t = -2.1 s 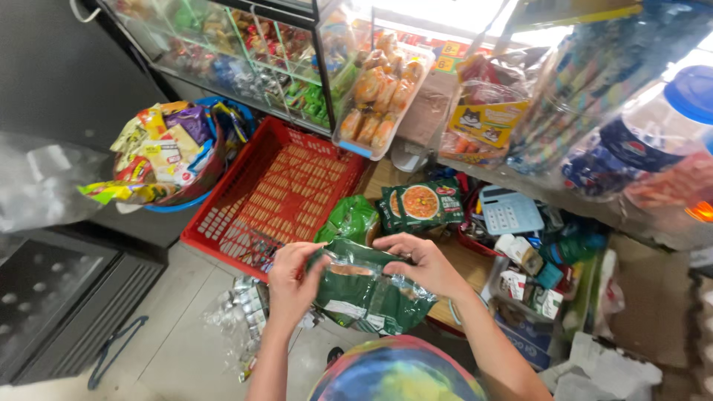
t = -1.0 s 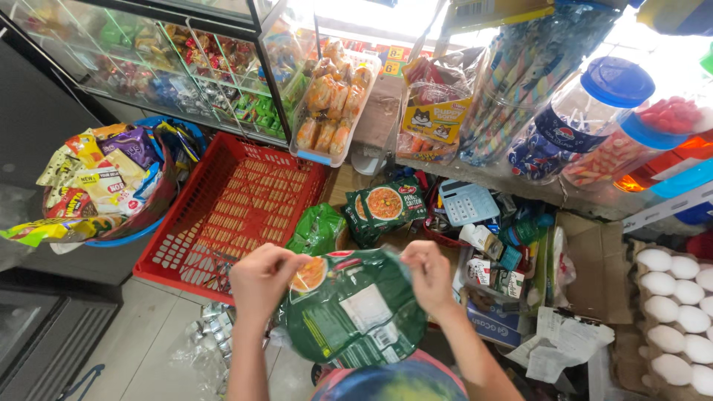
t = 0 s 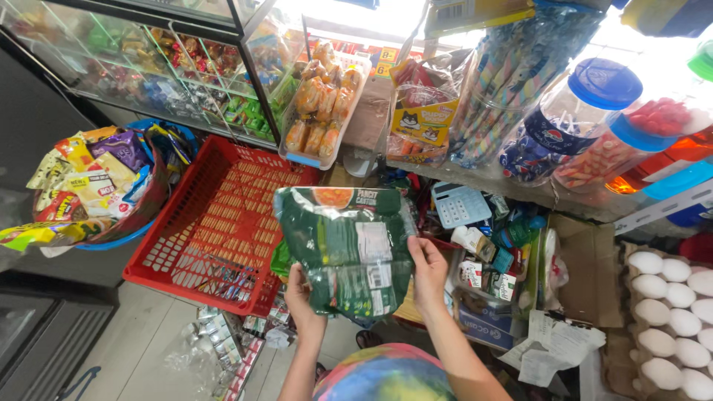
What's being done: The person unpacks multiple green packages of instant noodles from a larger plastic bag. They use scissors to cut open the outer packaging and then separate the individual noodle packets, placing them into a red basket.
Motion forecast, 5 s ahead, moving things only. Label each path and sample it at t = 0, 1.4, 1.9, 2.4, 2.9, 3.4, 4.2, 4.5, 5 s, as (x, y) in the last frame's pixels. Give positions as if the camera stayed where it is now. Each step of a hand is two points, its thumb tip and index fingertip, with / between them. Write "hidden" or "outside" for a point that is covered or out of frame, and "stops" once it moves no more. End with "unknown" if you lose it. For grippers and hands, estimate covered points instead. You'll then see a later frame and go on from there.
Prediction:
dark green noodle multipack wrapper: (348, 251) (356, 263) (364, 304) (341, 309) (167, 226) (194, 237) stops
light green noodle multipack bag: (281, 260) (281, 260) (281, 260) (281, 260) (281, 260) (309, 231) (384, 248) (390, 244) (368, 259)
scissors with light blue handles: (424, 305) (424, 305) (424, 305) (424, 305) (424, 305) (416, 281) (404, 245) (428, 245) (460, 242)
left hand: (324, 279)/(317, 267) (322, 289)/(314, 282) (308, 289)/(299, 267) (319, 269)/(320, 259) (205, 258)/(212, 241) (298, 252)/(296, 247) (348, 271)/(354, 263) (355, 267)/(358, 261) (406, 261)/(404, 257)
right hand: (415, 240)/(409, 243) (426, 242)/(423, 249) (404, 262)/(402, 255) (374, 292)/(378, 277) (367, 277)/(367, 267) (425, 297)/(428, 281) (401, 273)/(413, 246) (412, 262)/(426, 241) (466, 274)/(470, 235)

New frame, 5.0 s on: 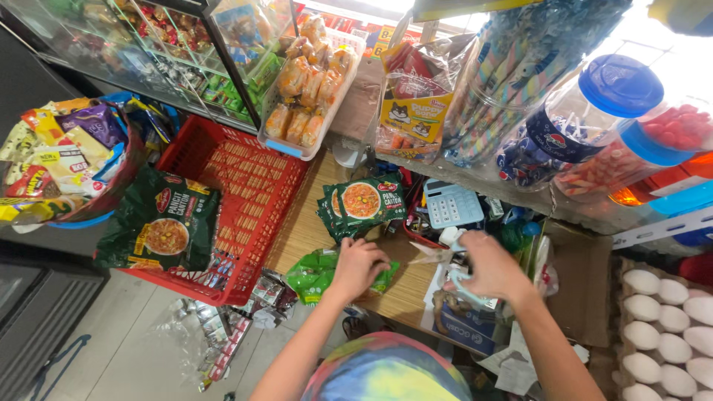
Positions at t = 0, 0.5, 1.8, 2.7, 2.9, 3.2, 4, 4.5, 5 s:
scissors with light blue handles: (443, 257) (418, 260) (379, 262) (370, 260) (356, 273) (351, 267) (355, 261) (331, 268) (320, 263)
left hand: (386, 266)/(384, 263) (386, 266)/(386, 262) (348, 269)/(343, 266) (333, 262)/(332, 260) (336, 264)/(335, 264) (334, 265)/(335, 265) (311, 284)/(311, 267) (306, 272)/(308, 266) (266, 237)/(265, 230)
right hand: (448, 289)/(458, 247) (429, 287)/(431, 251) (388, 282)/(384, 231) (383, 285)/(385, 238) (358, 285)/(356, 241) (358, 277)/(356, 250) (372, 293)/(368, 242) (336, 274)/(336, 246) (330, 275)/(339, 255)

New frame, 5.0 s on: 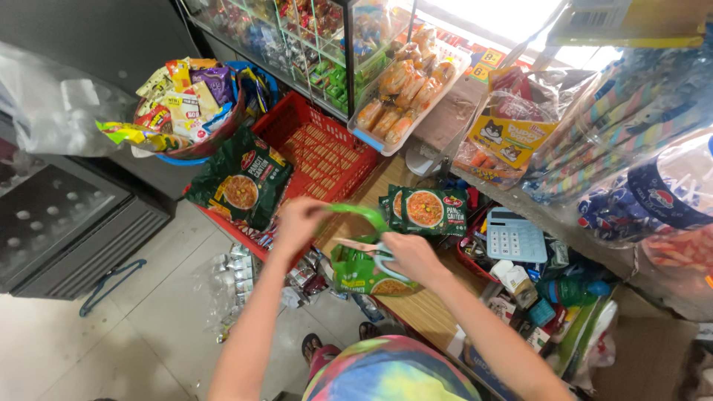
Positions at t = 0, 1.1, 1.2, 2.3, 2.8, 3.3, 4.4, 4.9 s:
light green noodle multipack bag: (370, 271) (386, 257) (386, 256) (419, 267) stops
light green noodle packet: hidden hidden hidden (416, 251) (386, 253) (379, 253) (357, 268) (350, 228)
left hand: (326, 213)/(326, 206) (384, 265)/(378, 266) (383, 266)/(379, 266) (378, 247)/(376, 242) (337, 249)/(344, 246) (322, 246)/(333, 250) (337, 276)/(338, 272) (346, 241)/(343, 232)
right hand: (376, 265)/(389, 248) (419, 298)/(425, 276) (409, 294)/(414, 270) (449, 251)/(439, 244) (420, 258)/(426, 256) (423, 253)/(423, 252) (400, 244)/(405, 245) (415, 279)/(418, 270)

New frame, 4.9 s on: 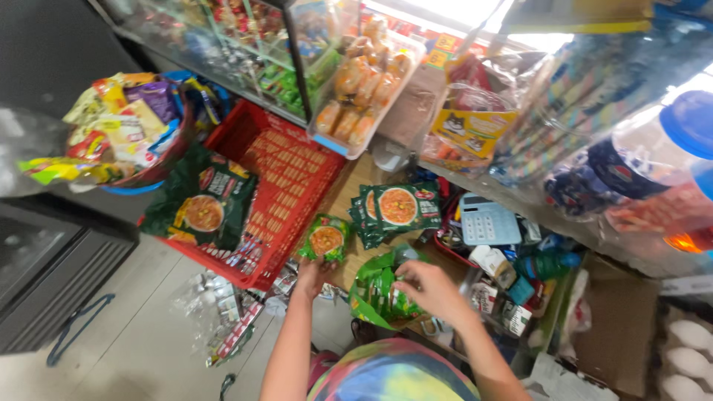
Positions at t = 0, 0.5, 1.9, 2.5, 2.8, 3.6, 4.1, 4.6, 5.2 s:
light green noodle multipack bag: (384, 292) (387, 299) (395, 333) stops
light green noodle packet: hidden hidden (398, 284) (408, 269) (407, 273) (406, 289) (398, 295) (403, 281) (361, 262)
left hand: (324, 251)/(320, 241) (345, 270)/(341, 256) (346, 266)/(352, 264) (363, 286)/(355, 289) (361, 284)/(355, 288) (354, 305)/(347, 301) (348, 273)/(348, 276) (336, 290)/(333, 292) (356, 282)/(336, 261)
right hand: (397, 286)/(399, 276) (389, 279)/(394, 275) (411, 291)/(414, 268) (422, 280)/(423, 259) (419, 284)/(421, 260) (423, 294)/(424, 265) (411, 305)/(411, 272) (415, 284)/(419, 262) (415, 270)/(415, 244)

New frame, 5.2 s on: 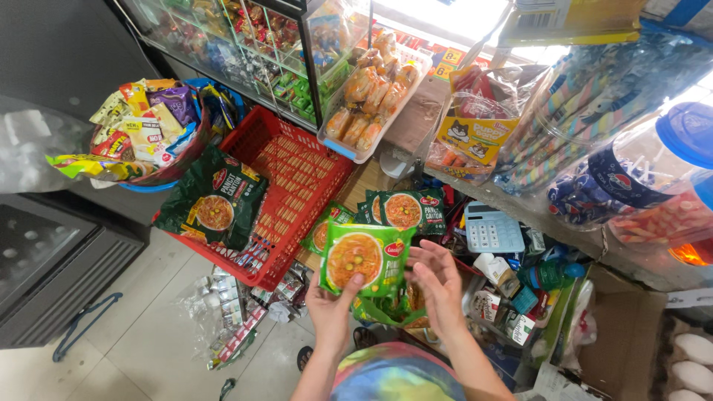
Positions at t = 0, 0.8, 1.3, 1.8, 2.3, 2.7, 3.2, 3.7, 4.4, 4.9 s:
light green noodle multipack bag: (392, 305) (392, 305) (392, 305) (392, 305) (392, 305) (392, 305) (392, 305) (390, 276) (395, 312) (395, 312)
light green noodle packet: (365, 258) (411, 256) (413, 259) (412, 261) (405, 273) (391, 273) (315, 274) (328, 233) (330, 239) (330, 239)
left hand: (360, 277)/(342, 258) (368, 287)/(360, 281) (367, 287)/(358, 283) (353, 287)/(352, 282) (350, 257)/(345, 253) (341, 271)/(341, 255) (308, 281)/(303, 285) (322, 249)/(315, 238) (408, 311)/(387, 268) (389, 293)/(362, 261)
right hand: (418, 268)/(418, 244) (424, 269)/(423, 253) (425, 273)/(426, 255) (429, 272)/(431, 254) (415, 286)/(418, 264) (409, 284)/(410, 265) (417, 270)/(417, 258) (401, 283)/(402, 274) (393, 283)/(401, 273) (408, 281)/(407, 261)

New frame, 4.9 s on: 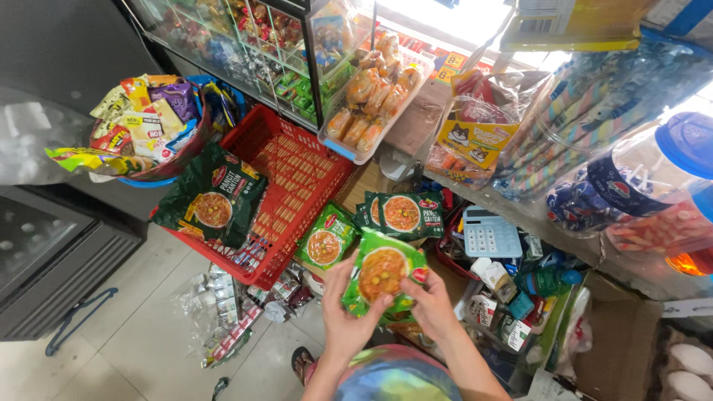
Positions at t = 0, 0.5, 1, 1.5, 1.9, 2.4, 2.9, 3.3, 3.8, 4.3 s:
light green noodle packet: (383, 274) (395, 274) (393, 284) (412, 263) (404, 265) (396, 263) (381, 286) (396, 286) (395, 287) (402, 292)
left hand: (385, 295)/(358, 262) (344, 277)/(339, 280) (355, 269)/(351, 259) (340, 265)/(338, 262) (357, 280)/(351, 276) (334, 270)/(332, 269) (373, 297)/(363, 257) (363, 291)/(362, 273) (362, 282)/(356, 283) (363, 296)/(366, 289)
right hand: (404, 282)/(403, 263) (411, 287)/(414, 258) (410, 290)/(412, 261) (432, 275)/(433, 254) (422, 279)/(428, 254) (414, 277)/(419, 249) (395, 319)/(400, 247) (408, 302)/(407, 275) (403, 309)/(405, 273) (415, 307)/(413, 278)

